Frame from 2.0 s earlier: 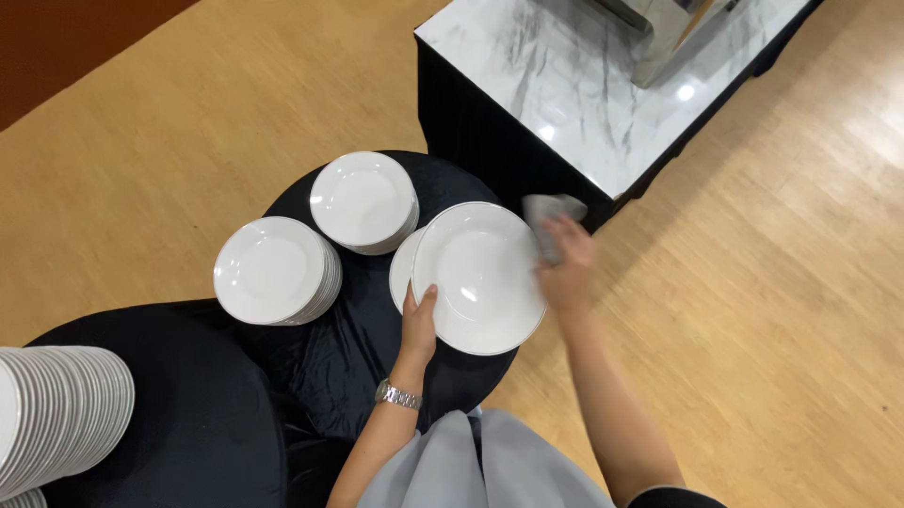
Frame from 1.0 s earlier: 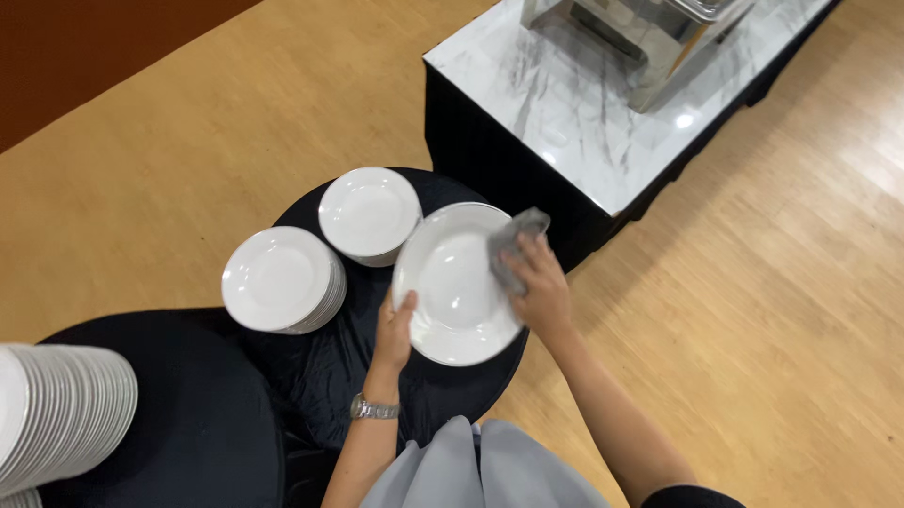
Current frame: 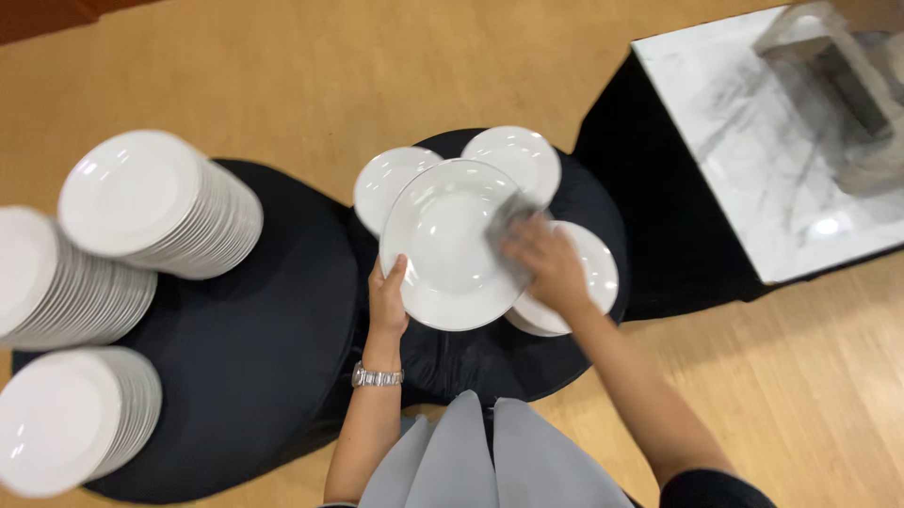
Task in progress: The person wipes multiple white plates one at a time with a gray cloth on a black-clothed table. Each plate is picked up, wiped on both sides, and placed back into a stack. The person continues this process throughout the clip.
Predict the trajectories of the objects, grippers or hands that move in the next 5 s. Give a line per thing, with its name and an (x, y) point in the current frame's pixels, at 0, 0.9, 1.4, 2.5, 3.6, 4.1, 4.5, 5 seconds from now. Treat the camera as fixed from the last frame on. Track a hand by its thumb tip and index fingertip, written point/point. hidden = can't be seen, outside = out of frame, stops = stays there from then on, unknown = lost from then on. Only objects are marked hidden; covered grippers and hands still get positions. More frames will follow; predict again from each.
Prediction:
gray cloth: (513, 230) (410, 260) (381, 296) (300, 361) (312, 349) (347, 329) (455, 310) (670, 350)
white dinner plate: (458, 244) (271, 341) (200, 323) (141, 412) (112, 411) (106, 401) stops
left hand: (403, 257)/(405, 238) (257, 351)/(252, 331) (216, 360)/(208, 340) (255, 409)/(279, 403) (229, 410)/(260, 406) (253, 397)/(282, 404) (373, 339)/(382, 345) (536, 286)/(516, 277)
right hand: (517, 270)/(502, 244) (376, 267)/(389, 263) (347, 288)/(346, 273) (263, 358)/(275, 350) (288, 334)/(312, 333) (335, 321)/(344, 316) (456, 301)/(458, 296) (676, 353)/(672, 337)

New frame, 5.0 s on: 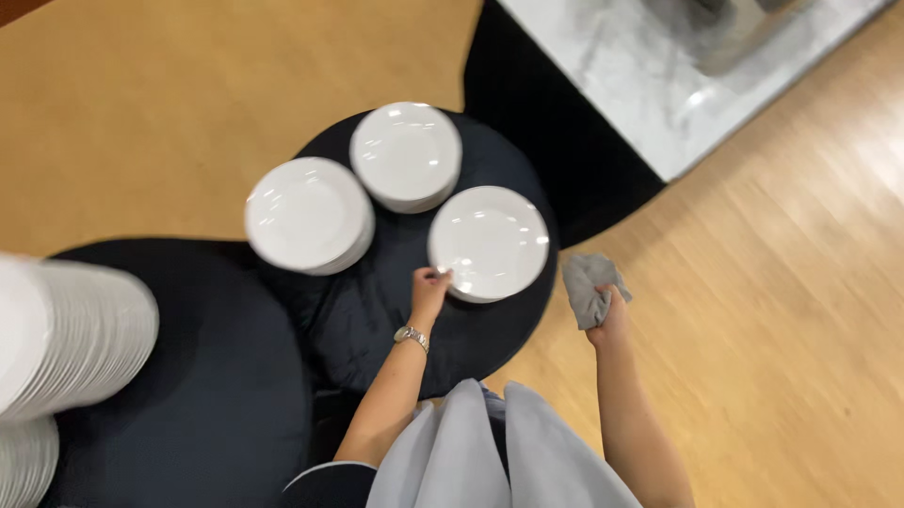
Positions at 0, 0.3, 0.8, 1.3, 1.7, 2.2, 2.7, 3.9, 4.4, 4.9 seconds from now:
gray cloth: (592, 286) (611, 286) (598, 275) (586, 261) (474, 261) (415, 266) (294, 221) (297, 344) (253, 352) (237, 438)
white dinner plate: (489, 241) (498, 236) (516, 234) (511, 232) (543, 225) (449, 245) (342, 381) outside outside outside
left hand: (453, 273)/(431, 270) (452, 262)/(421, 247) (454, 264)/(436, 249) (439, 254)/(427, 238) (448, 249)/(451, 235) (382, 260)/(382, 242) (326, 330)/(322, 311) (173, 501)/(155, 487) outside outside
right hand: (598, 288)/(590, 273) (620, 286)/(611, 273) (609, 272)/(600, 266) (597, 262)/(593, 252) (480, 306)/(464, 267) (438, 306)/(412, 281) (335, 254)/(296, 230) (275, 373)/(273, 355) (228, 385)/(251, 356) (201, 464)/(207, 444)

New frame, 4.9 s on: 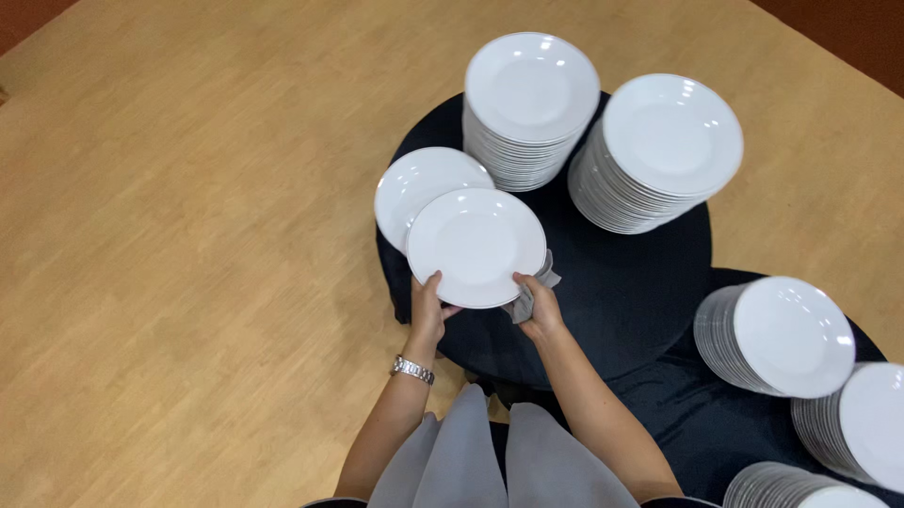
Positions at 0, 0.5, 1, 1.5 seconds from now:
gray cloth: (531, 292) (516, 281) (535, 271) (549, 259)
white dinner plate: (476, 248) (468, 237) (453, 218) (444, 206)
left hand: (438, 273)/(432, 261) (453, 279)/(462, 290) (431, 262)/(439, 274) (427, 252)/(430, 277)
right hand: (517, 274)/(514, 266) (500, 262)/(500, 259) (537, 255)/(539, 262) (553, 242)/(552, 250)

